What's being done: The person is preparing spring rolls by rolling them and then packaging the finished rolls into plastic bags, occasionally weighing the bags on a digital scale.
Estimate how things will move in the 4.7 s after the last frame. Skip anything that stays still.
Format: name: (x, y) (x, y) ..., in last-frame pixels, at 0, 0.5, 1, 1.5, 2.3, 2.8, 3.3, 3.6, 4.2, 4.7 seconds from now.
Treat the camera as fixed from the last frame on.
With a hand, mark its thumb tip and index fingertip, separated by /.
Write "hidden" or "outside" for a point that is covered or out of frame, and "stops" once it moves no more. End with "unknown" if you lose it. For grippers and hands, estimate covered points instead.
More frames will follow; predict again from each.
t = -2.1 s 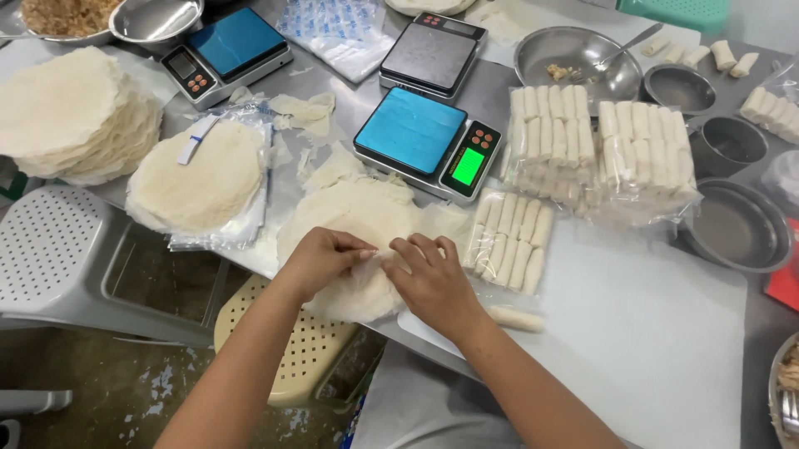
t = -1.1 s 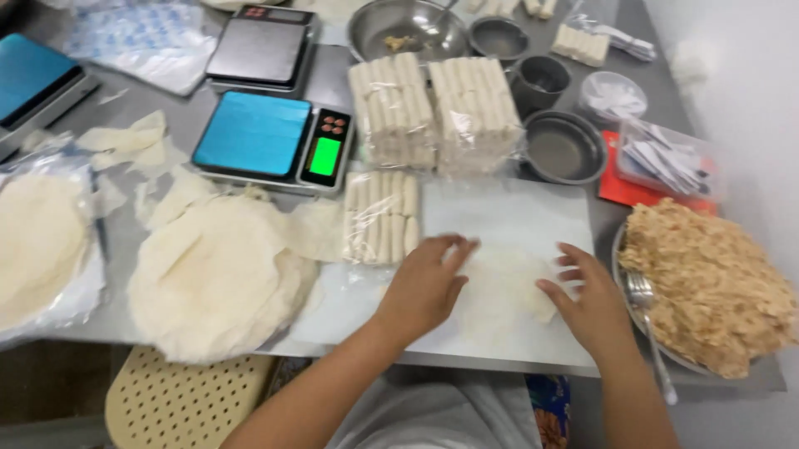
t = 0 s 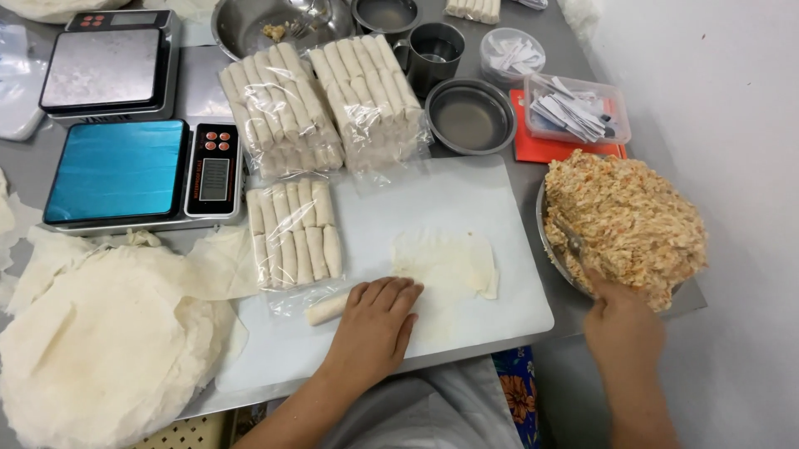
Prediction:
thin wrapper / spring roll: (443, 277) (444, 281) (451, 263) (444, 263) (443, 263) (440, 262) (430, 262) (426, 263) (432, 261) (434, 257)
metal fork: (579, 253) (472, 285) (567, 247) (561, 268) stops
left hand: (410, 316)/(420, 291) (399, 340)/(414, 329) (417, 260)/(412, 261) (430, 294)/(445, 287) (405, 291)/(423, 270) (400, 292)/(413, 273) (391, 293)/(410, 270) (390, 294)/(405, 281) (415, 305)/(431, 270) (436, 312)/(437, 269)
right hand: (610, 305)/(588, 271) (529, 311)/(498, 296) (606, 291)/(594, 268) (472, 241)/(479, 230) (463, 274)/(488, 269) (484, 260)/(498, 255) (470, 266)/(478, 271) (441, 281)/(438, 275) (450, 259)/(440, 254) (441, 249)/(424, 218)

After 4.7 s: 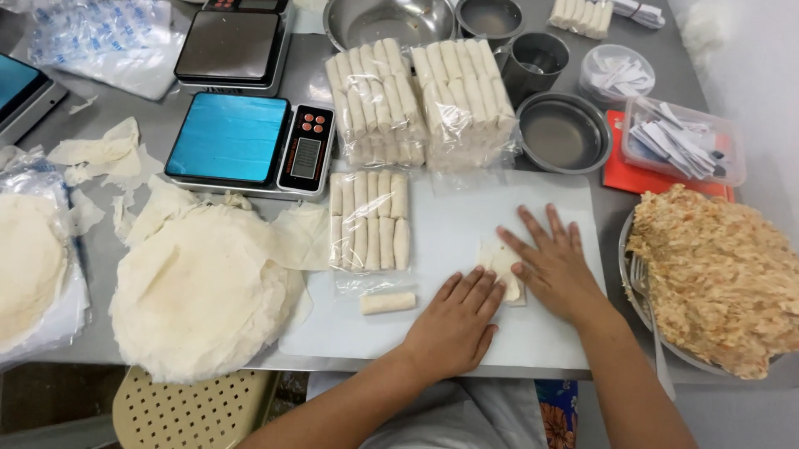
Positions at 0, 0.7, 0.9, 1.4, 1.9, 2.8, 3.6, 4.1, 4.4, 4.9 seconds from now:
thin wrapper / spring roll: (502, 272) (501, 274) (502, 268) (502, 261) (507, 267) (503, 284) (490, 260) stops
clear bag of spring rolls: (370, 221) (370, 221) (370, 221) (370, 221) (370, 221) (370, 221) (369, 218) (395, 319) (410, 339) (409, 344)
left hand: (496, 328)/(504, 285) (476, 308)/(491, 270) (477, 283)/(491, 280) (477, 266)/(484, 261) (475, 274)/(490, 261) (476, 276)/(473, 239) (383, 330)/(390, 319) (307, 295)/(416, 288) (307, 305)/(422, 300) (324, 308)/(413, 303)
right hand: (510, 266)/(496, 231) (509, 314)/(508, 289) (514, 284)/(512, 278) (515, 265)/(511, 259) (512, 275)/(509, 261) (515, 292)/(515, 257) (410, 234)/(386, 231) (496, 295)/(499, 288) (481, 322)/(486, 326) (465, 331)/(470, 288)

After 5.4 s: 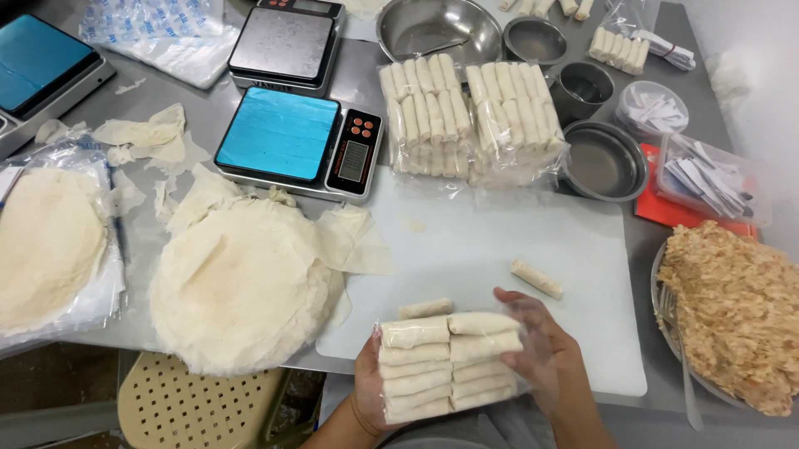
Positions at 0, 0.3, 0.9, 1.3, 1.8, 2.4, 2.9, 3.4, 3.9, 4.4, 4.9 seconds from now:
thin wrapper / spring roll: (537, 278) (537, 278) (537, 278) (522, 271) (391, 193) hidden hidden hidden hidden hidden hidden
thin wrapper / spring roll: hidden hidden hidden hidden hidden (230, 274) (194, 244) (369, 364) (493, 315) (487, 305) (490, 312)
clear bag of spring rolls: (449, 364) (439, 369) (290, 308) (246, 181) (256, 119) (250, 118) (256, 120) stops
spring roll: (426, 308) (426, 308) (419, 319) (514, 276) (383, 209) hidden hidden hidden hidden hidden hidden
spring roll: (483, 323) (513, 325) (428, 230) stops
spring roll: (486, 345) (518, 346) (406, 243) stops
left hand: (376, 329)/(459, 322) (360, 319)/(447, 315) (264, 287)/(322, 262) (140, 157)/(256, 137) (224, 121)/(190, 74) (263, 284)/(267, 275) (115, 213)/(136, 209) (339, 283)/(357, 288) (465, 282)/(460, 262) (521, 363)/(516, 295) (491, 401)/(489, 360)
right hand: (503, 358)/(502, 313) (530, 350)/(518, 316) (424, 326)/(427, 308) (514, 284)/(524, 254) (392, 207)/(391, 174) (263, 134)/(257, 84) (255, 281)/(236, 211) (417, 307)/(374, 278) (526, 286)/(529, 275) (599, 314)/(596, 313) (542, 353)/(556, 352)

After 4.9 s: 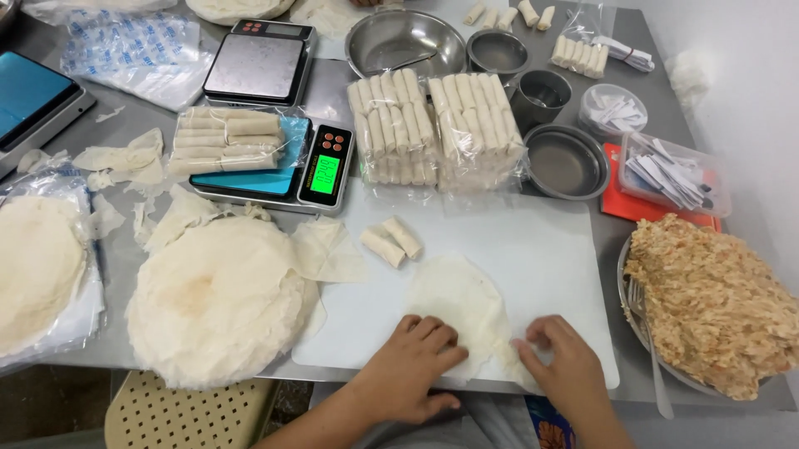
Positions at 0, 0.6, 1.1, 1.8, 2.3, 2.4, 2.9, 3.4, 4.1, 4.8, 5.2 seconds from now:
thin wrapper / spring roll: (462, 312) (560, 251) (483, 297) (484, 295) (484, 295) (482, 297) (499, 282) (482, 287) (477, 279) (483, 288) (469, 280)
metal fork: (647, 332) (647, 332) (647, 332) (659, 294) (570, 304) (514, 314) (643, 304) stops
small portion of filling: hidden hidden hidden hidden (552, 281) (491, 309) hidden hidden hidden hidden hidden
left hand: (461, 398)/(459, 359) (501, 257)/(496, 257) (462, 371)/(474, 346) (479, 379)/(485, 363) (468, 365)/(482, 348) (465, 358)/(481, 348) (464, 274)/(471, 278) (479, 312)/(489, 313) (451, 308)/(460, 282) (443, 316)/(455, 291) (445, 320)/(466, 282)
right hand: (516, 350)/(530, 348) (619, 264)/(634, 267) (512, 370)/(522, 347) (670, 356)/(668, 315) (598, 361)/(585, 336) (575, 357)/(550, 327) (584, 313)/(580, 295) (505, 315)/(507, 310) (494, 308)/(497, 284) (533, 303)/(539, 291) (479, 308)/(472, 301)

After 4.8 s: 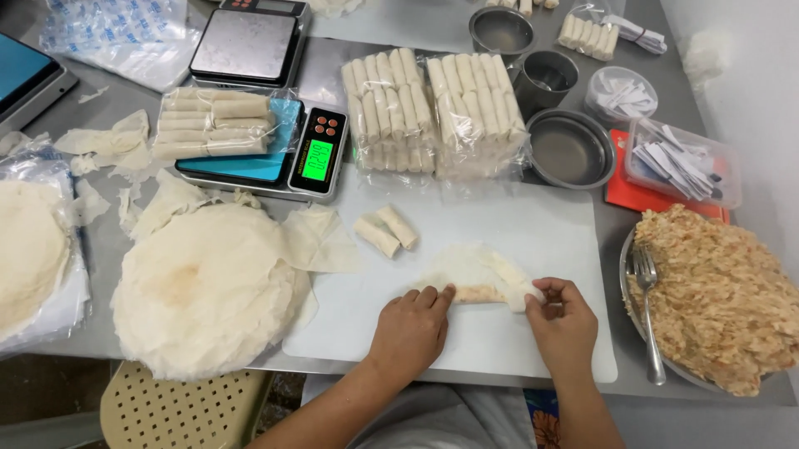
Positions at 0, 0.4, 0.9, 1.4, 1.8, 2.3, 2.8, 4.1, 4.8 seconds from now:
thin wrapper / spring roll: (479, 282) (465, 274) (474, 278) (468, 271) (456, 284) (461, 289) (465, 284) (469, 294) (466, 293)
left hand: (437, 310)/(450, 286) (440, 315)/(462, 276) (443, 320)/(466, 293) (443, 317)/(461, 288) (427, 319)/(438, 300) (434, 326)/(451, 309) (487, 370)/(484, 308) (493, 372)/(479, 310) (446, 304)/(457, 295)
right hand: (530, 298)/(537, 286) (475, 303)/(467, 297) (505, 299)/(509, 294) (479, 312)/(474, 289) (468, 324)/(462, 302) (479, 312)/(469, 310) (484, 301)/(476, 260) (505, 328)/(503, 314) (485, 303)/(477, 297)

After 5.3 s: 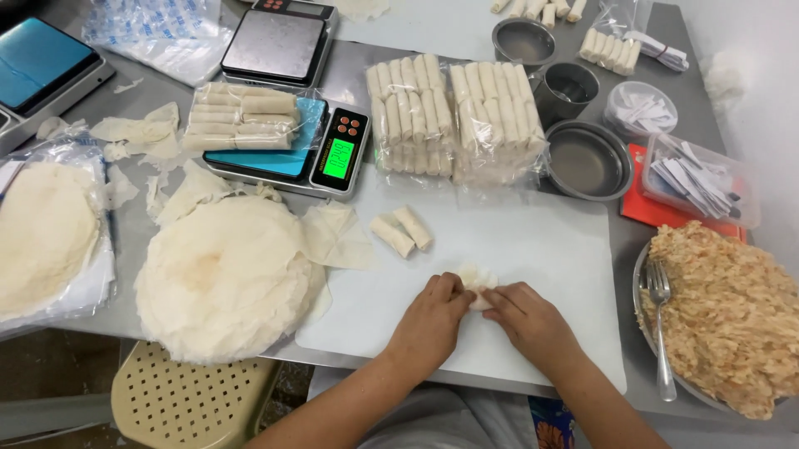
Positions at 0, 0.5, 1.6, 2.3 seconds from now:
left hand: (454, 308)/(471, 293) (454, 291)/(468, 277) (452, 293)/(465, 272) (457, 286)/(455, 274)
right hand: (484, 313)/(482, 290) (490, 285)/(489, 278) (492, 291)/(487, 270) (477, 319)/(470, 274)

